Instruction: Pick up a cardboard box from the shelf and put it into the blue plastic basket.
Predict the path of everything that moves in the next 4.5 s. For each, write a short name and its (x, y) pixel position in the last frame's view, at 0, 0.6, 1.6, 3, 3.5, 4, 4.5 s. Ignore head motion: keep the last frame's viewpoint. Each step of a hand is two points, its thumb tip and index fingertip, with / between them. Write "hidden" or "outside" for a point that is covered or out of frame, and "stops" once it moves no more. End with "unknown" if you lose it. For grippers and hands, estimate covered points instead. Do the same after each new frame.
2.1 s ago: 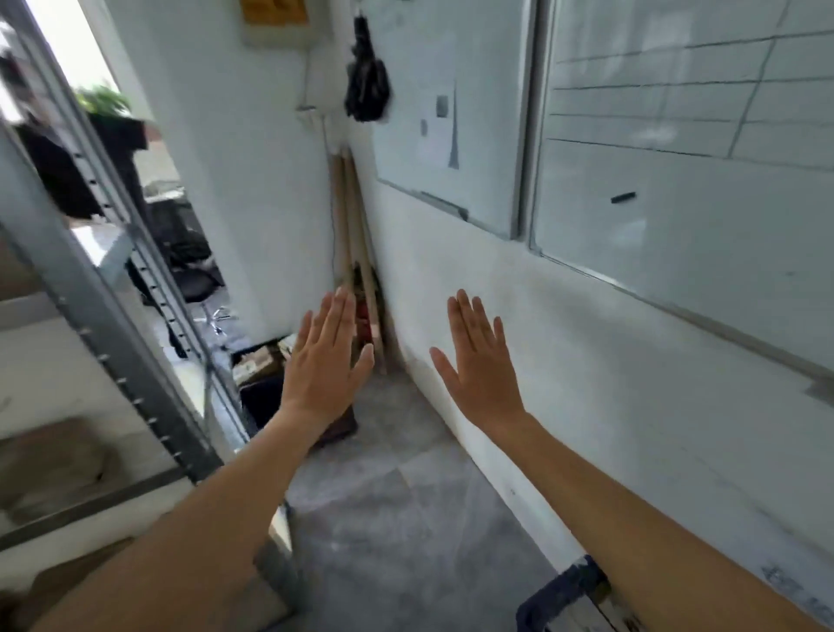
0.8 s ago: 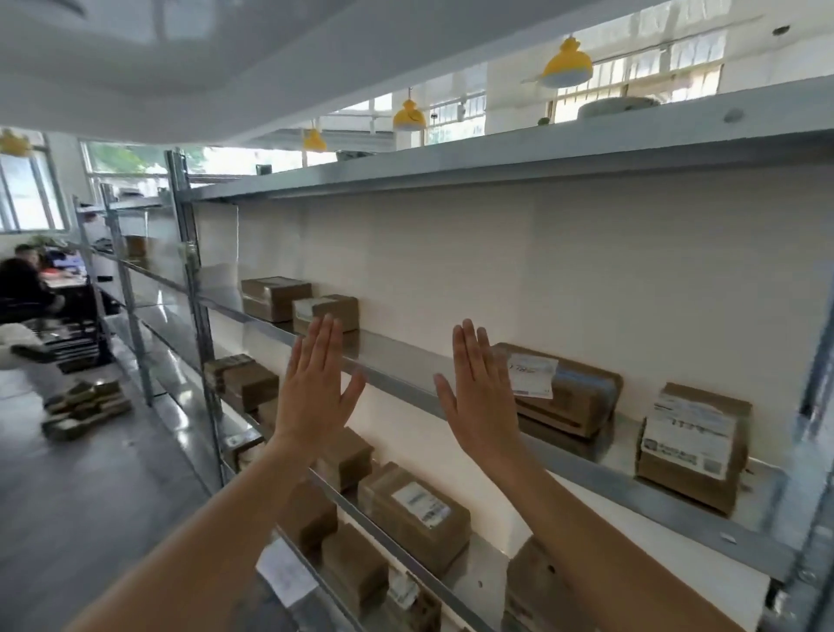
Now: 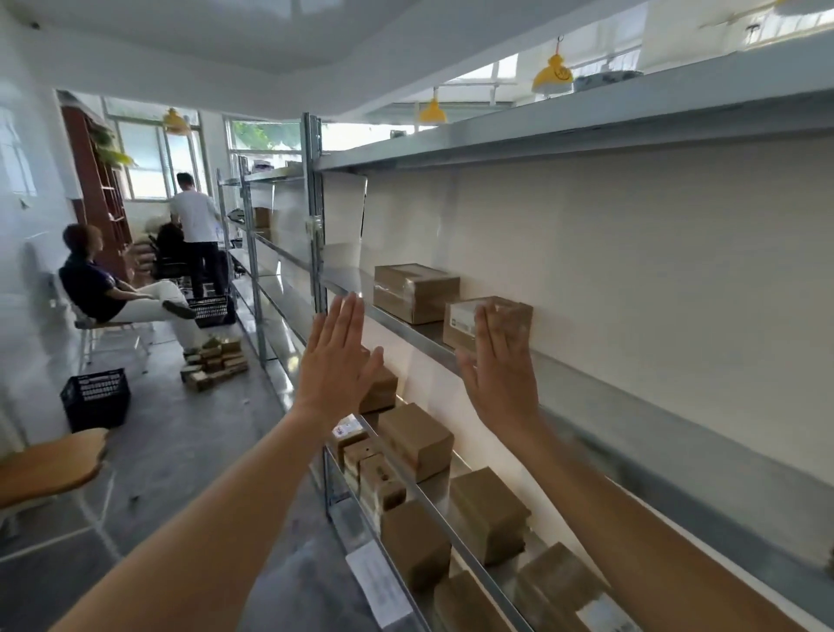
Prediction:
left hand: (381, 346)/(355, 298) (315, 306)/(296, 273) (291, 303)/(285, 285) (325, 335)/(330, 325) (328, 345)/(333, 354) (329, 329)/(337, 329) (331, 329)/(338, 335)
right hand: (459, 349)/(481, 305) (350, 306)/(364, 275) (320, 314)/(333, 302) (347, 346)/(363, 348) (345, 352)/(349, 363) (344, 334)/(347, 342) (339, 334)/(343, 343)

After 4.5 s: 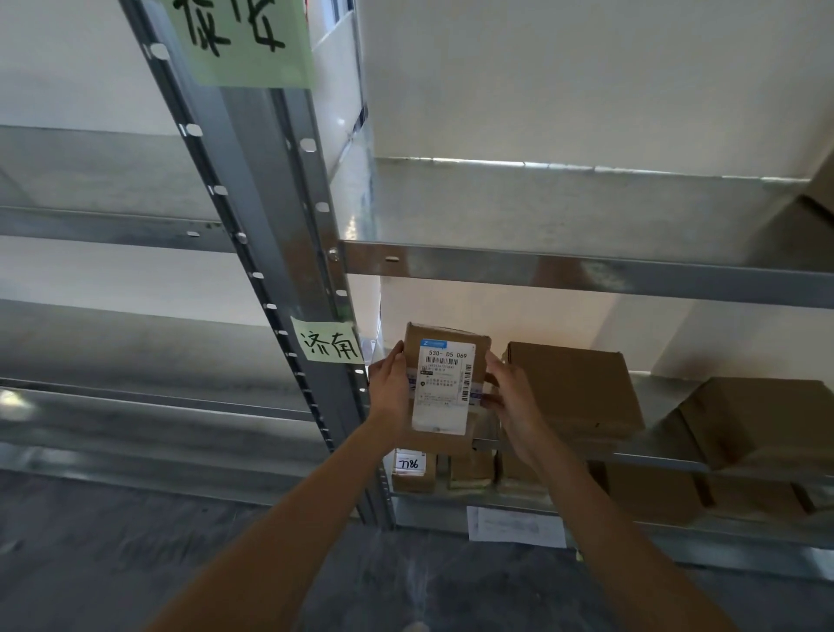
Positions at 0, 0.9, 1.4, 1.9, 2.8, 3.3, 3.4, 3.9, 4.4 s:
large cardboard box with handwritten note: (576, 394) (576, 394) (564, 394) (573, 390) (583, 381) (610, 373) (606, 375) (627, 387) (776, 453)
left hand: (399, 353)/(407, 351) (424, 355)/(430, 360) (528, 376)/(516, 360) (511, 366)/(510, 368) (562, 370)/(511, 369) (597, 400)/(555, 393) (599, 411)/(557, 402) (613, 370)/(601, 343) (770, 434)/(740, 394)
right hand: (484, 360)/(482, 367) (467, 379)/(470, 375) (635, 392)/(665, 389) (678, 386)/(646, 387) (660, 362)/(651, 351) (653, 366)/(660, 365) (640, 383)/(645, 375) (659, 399)/(667, 389) outside

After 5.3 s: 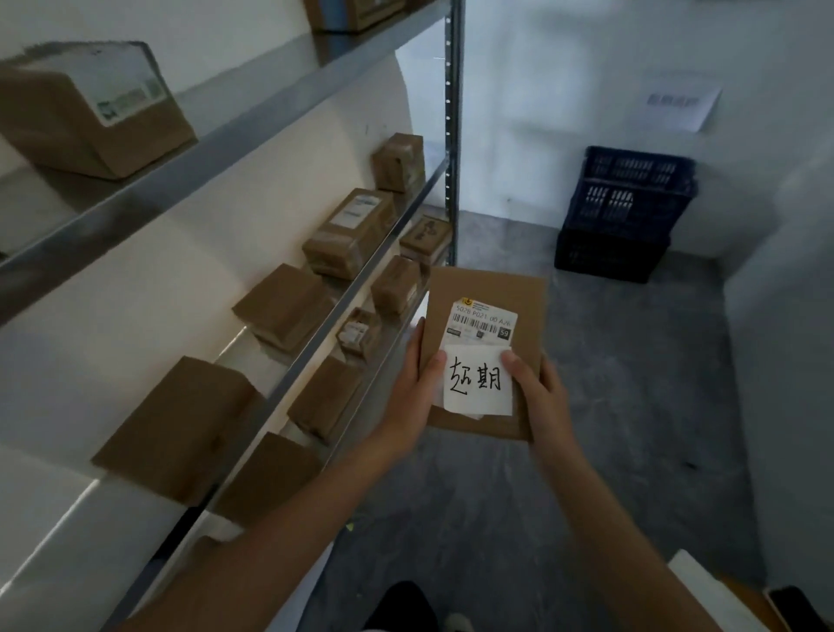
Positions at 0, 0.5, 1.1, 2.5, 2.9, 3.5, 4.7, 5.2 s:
large cardboard box with handwritten note: (482, 352) (563, 250) (650, 183) (704, 104) (703, 105) (693, 122) (652, 190) (650, 194)
left hand: (445, 350)/(437, 320) (531, 248)/(525, 235) (622, 184)/(612, 176) (684, 104)/(674, 105) (687, 104)/(676, 106) (675, 122)/(670, 126) (635, 192)/(635, 195) (635, 196)/(630, 195)
right hand: (500, 357)/(513, 341) (577, 259)/(587, 255) (663, 192)/(669, 192) (710, 111)/(708, 124) (711, 109)/(714, 122) (700, 123)/(703, 135) (660, 193)/(662, 196) (657, 199)/(659, 205)

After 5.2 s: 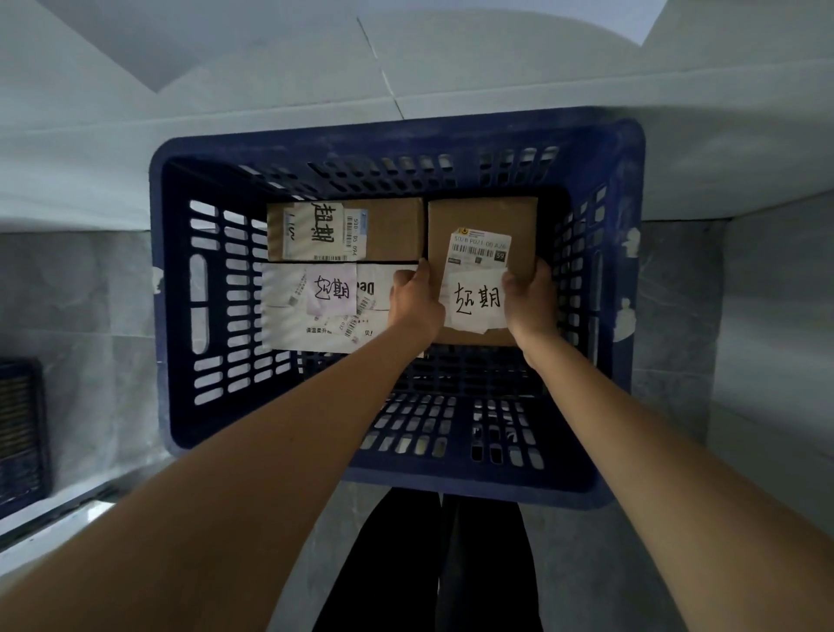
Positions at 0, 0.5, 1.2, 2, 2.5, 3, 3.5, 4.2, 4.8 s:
large cardboard box with handwritten note: (481, 271) (459, 276) (459, 276) hidden hidden hidden hidden hidden hidden
left hand: (427, 301)/(423, 262) (399, 286)/(381, 245) unknown
right hand: (511, 271)/(529, 261) (459, 241)/(470, 206) unknown

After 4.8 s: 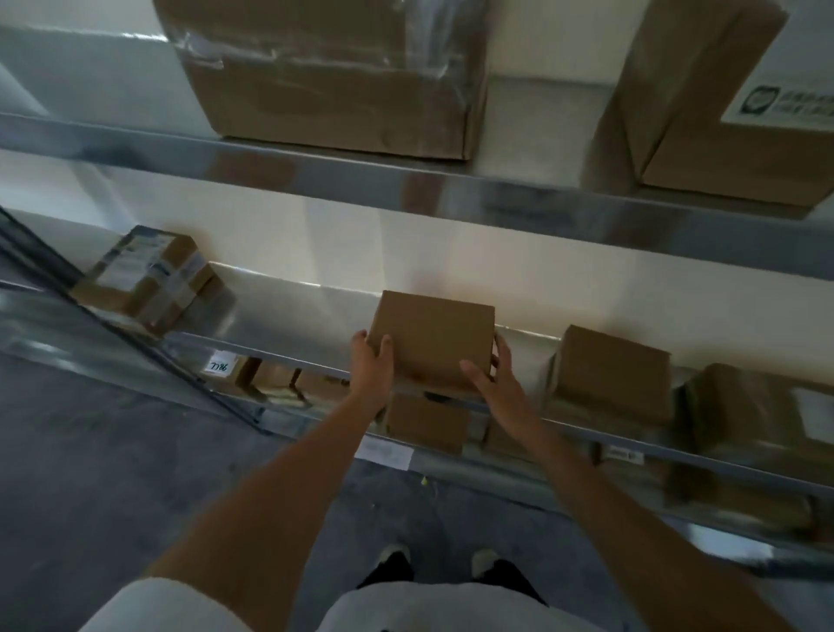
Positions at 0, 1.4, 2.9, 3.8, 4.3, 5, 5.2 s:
medium cardboard box with scribbled label: (434, 341) (409, 333) (396, 328) stops
small cardboard box marked 7786: (610, 379) (610, 379) (593, 338) (539, 362) (528, 360) stops
long cardboard box with barcode label: (766, 420) (766, 420) (766, 420) (766, 420) (766, 420) (788, 427) (777, 423)
left hand: (388, 336)/(372, 333) (355, 309)/(368, 321) (526, 300)/(541, 313) (535, 332)/(522, 298) (668, 357)/(668, 334) (741, 388)/(724, 396) (736, 391)/(722, 388)
right hand: (460, 359)/(491, 331) (455, 344)/(462, 335) (682, 332)/(652, 338) (596, 358)/(591, 362) (733, 374)/(727, 364) outside outside

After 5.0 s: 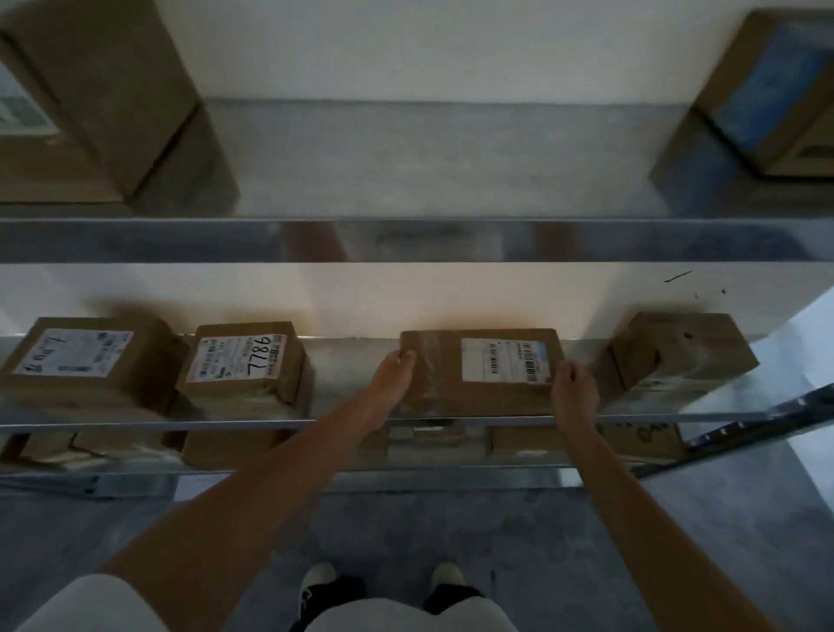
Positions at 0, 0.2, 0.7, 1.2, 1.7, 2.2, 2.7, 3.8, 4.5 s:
long cardboard box with barcode label: (481, 371) (470, 370) (456, 363) (416, 371) (399, 371) (399, 371) (399, 371) (399, 371) hidden
small cardboard box with handwritten note: (682, 352) (682, 352) (682, 352) (682, 352) (682, 352) (682, 352) (662, 349) (698, 378) outside
left hand: (410, 350)/(415, 358) (400, 354)/(405, 353) (380, 352)/(382, 337) (355, 358)/(356, 358) (515, 352)/(511, 317) (669, 340)/(671, 346) (663, 333)/(666, 338) (709, 355)/(698, 357) outside
right hand: (567, 367)/(553, 373) (553, 381)/(548, 370) (538, 378)/(540, 361) (490, 383)/(495, 369) (639, 383)/(646, 363) (744, 372)/(748, 360) (784, 354)/(772, 353) (821, 397)/(807, 383) outside

